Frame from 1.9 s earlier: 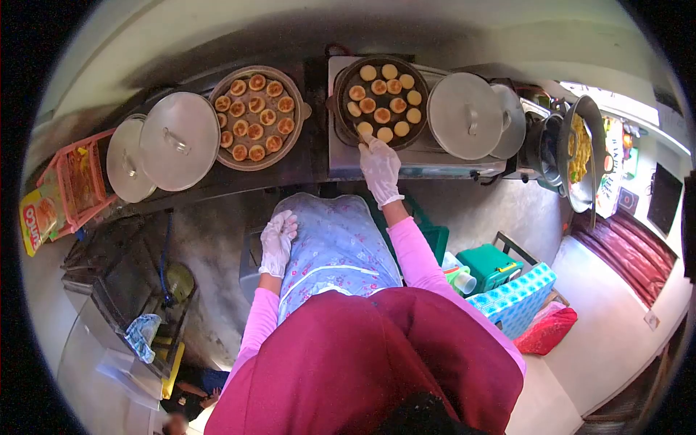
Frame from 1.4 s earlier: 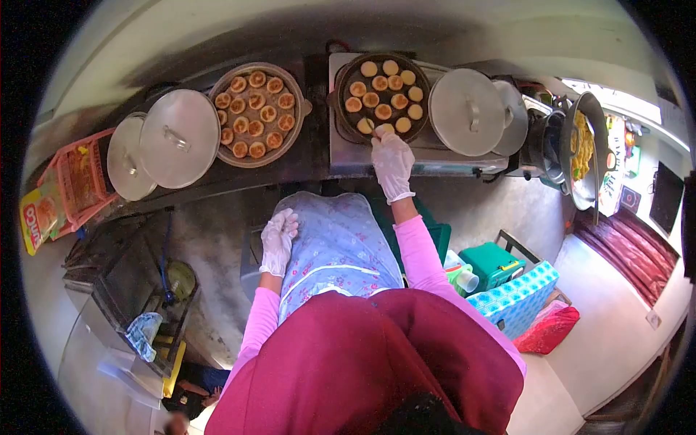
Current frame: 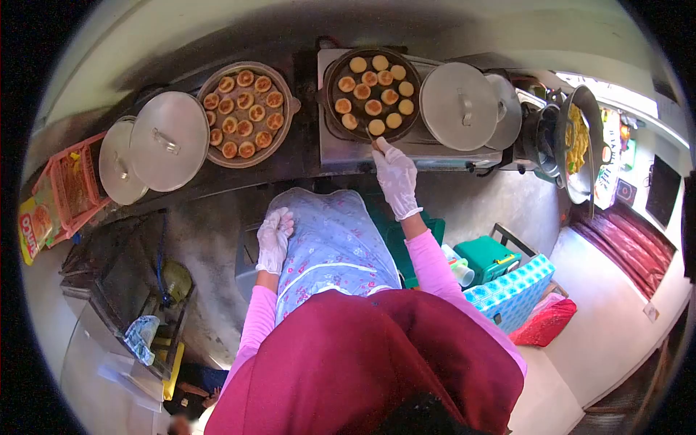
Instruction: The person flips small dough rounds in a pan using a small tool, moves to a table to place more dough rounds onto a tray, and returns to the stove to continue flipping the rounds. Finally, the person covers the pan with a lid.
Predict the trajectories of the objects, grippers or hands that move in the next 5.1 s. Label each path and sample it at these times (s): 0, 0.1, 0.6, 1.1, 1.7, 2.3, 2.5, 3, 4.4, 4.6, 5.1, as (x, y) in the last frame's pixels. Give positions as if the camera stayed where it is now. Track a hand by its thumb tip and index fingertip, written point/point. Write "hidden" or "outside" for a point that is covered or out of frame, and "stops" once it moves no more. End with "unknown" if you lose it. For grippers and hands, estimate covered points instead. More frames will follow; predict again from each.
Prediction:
small metal spatula: (368, 134) (360, 131) (382, 122) (397, 135) (395, 136) (404, 135) (403, 135) (421, 137) (413, 124) (411, 119) (415, 118)
left hand: (275, 210)/(284, 208) (276, 214)/(285, 210) (279, 209)/(288, 206) (311, 184)/(314, 182) (363, 121)/(360, 120) (363, 112)/(359, 111) (371, 115)/(368, 110) (386, 118)/(382, 113) (390, 118)/(386, 111) (396, 121)/(388, 107) (396, 123)/(385, 104)
right hand: (375, 153)/(379, 142) (370, 154)/(375, 142) (387, 137)/(391, 122) (402, 150)/(406, 142) (399, 152)/(402, 144) (407, 154)/(408, 146) (405, 155)/(409, 149) (425, 159)/(426, 153) (413, 136)/(417, 131) (418, 136)/(416, 128) (423, 134)/(423, 125)

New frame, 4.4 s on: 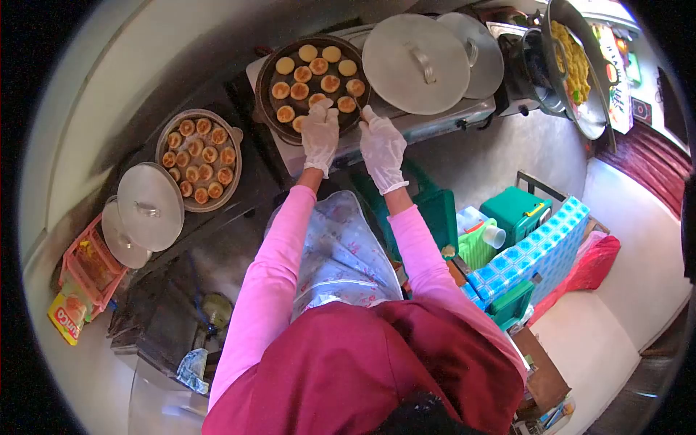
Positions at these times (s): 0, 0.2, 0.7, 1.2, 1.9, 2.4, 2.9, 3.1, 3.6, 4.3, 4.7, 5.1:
small metal spatula: (359, 107) (353, 103) (352, 101) (358, 87) (363, 77) (359, 76) (362, 77) (354, 64) (340, 54) (349, 68) (345, 66) (341, 79)
left hand: (333, 109)/(328, 102) (343, 108)/(332, 96) (343, 111)/(325, 96) (330, 101)/(320, 91) (333, 80)/(331, 68) (316, 69)/(313, 63) (337, 69)/(332, 60) (320, 66)/(313, 55) (309, 71)/(304, 67) (309, 67)/(309, 59) (304, 71)/(303, 66) (301, 72)/(302, 66)
right hand: (363, 121)/(366, 112) (368, 118)/(363, 110) (369, 115)/(364, 106) (371, 102)/(369, 97) (369, 99)/(374, 94) (364, 94)/(369, 85) (365, 92)/(371, 85) (356, 78)/(360, 72) (346, 72)/(351, 61) (357, 87)/(359, 79) (352, 83)/(356, 75) (348, 98)/(353, 86)

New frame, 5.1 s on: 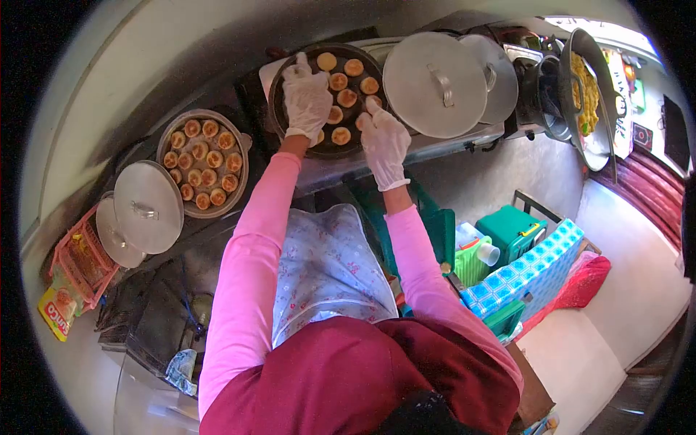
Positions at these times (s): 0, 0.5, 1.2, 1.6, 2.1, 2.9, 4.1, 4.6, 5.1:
small metal spatula: (362, 96) (333, 88) (330, 117) (313, 110) (309, 133) (328, 137) (341, 103) (316, 88) (321, 80)
left hand: (319, 83)/(321, 76) (282, 97)/(281, 100) (277, 110)/(275, 103) (252, 130)/(253, 123) (261, 131)/(261, 124) (284, 131)/(285, 126) (298, 131)/(300, 125) (296, 126)/(298, 120) (293, 88)/(288, 79)
right hand: (367, 117)/(373, 104) (346, 117)/(351, 103) (341, 131)/(343, 121) (322, 130)/(325, 118) (320, 149)/(323, 137) (342, 159)/(342, 142) (359, 127)/(357, 113) (334, 110)/(331, 99) (338, 96)/(342, 89)

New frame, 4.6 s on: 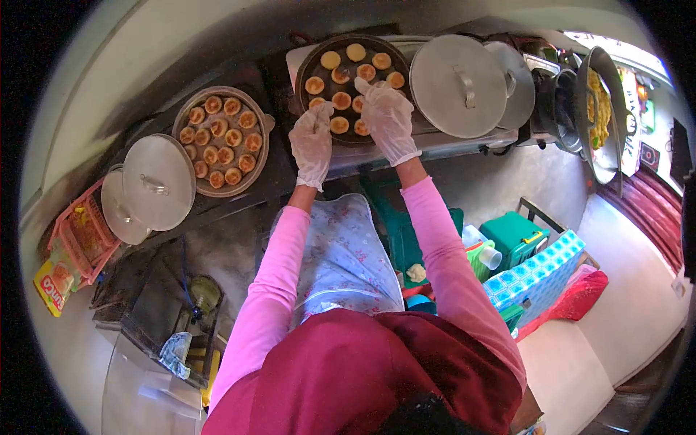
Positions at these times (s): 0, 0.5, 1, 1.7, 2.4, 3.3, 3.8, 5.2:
small metal spatula: (347, 75) (352, 68) (347, 80) (377, 59) (374, 58) (377, 73) (362, 57) (335, 97)
left hand: (324, 110)/(326, 105) (324, 72)/(319, 63) (312, 80)/(310, 73) (341, 61)/(338, 50) (327, 80)/(326, 76) (337, 77)/(337, 72) (314, 183)/(315, 177) (260, 238)/(261, 228)
right hand: (363, 98)/(361, 87) (368, 86)/(372, 80) (364, 98)/(365, 92) (385, 82)/(389, 77) (386, 79)/(390, 71) (382, 83)/(386, 77) (370, 74)/(371, 60) (347, 113)/(344, 100)

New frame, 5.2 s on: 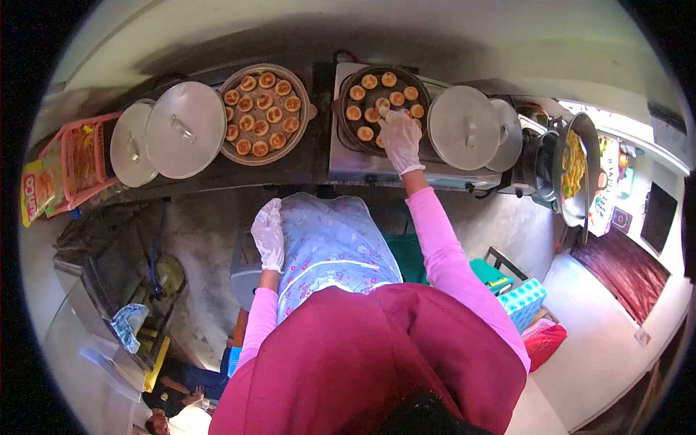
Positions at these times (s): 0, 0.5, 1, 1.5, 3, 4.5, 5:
small metal spatula: (376, 108) (384, 103) (396, 96) (420, 110) (398, 120) (416, 134) (415, 110)
right hand: (382, 123)/(383, 113) (388, 112)/(392, 102) (400, 106)/(402, 100) (422, 118)/(427, 114) (401, 128)/(403, 121) (420, 138)/(423, 136) (416, 119)/(420, 117)

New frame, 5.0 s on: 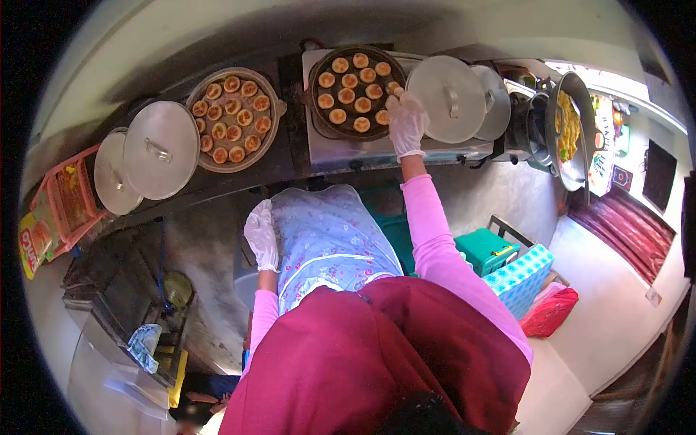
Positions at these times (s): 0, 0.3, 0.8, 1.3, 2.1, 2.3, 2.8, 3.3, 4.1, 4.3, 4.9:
small metal spatula: (388, 88) (382, 83) (375, 96) (369, 96) (365, 80) (397, 88) (400, 97) (455, 93) (395, 119) (385, 130) (386, 91)
right hand: (391, 98)/(395, 94) (383, 90)/(388, 82) (381, 107)/(385, 100) (370, 102)/(374, 97) (368, 94)/(372, 91) (399, 97)/(401, 93) (409, 108)/(409, 107) (441, 95)/(448, 84) (405, 134)/(407, 132) (391, 140)/(395, 138) (403, 108)/(399, 94)

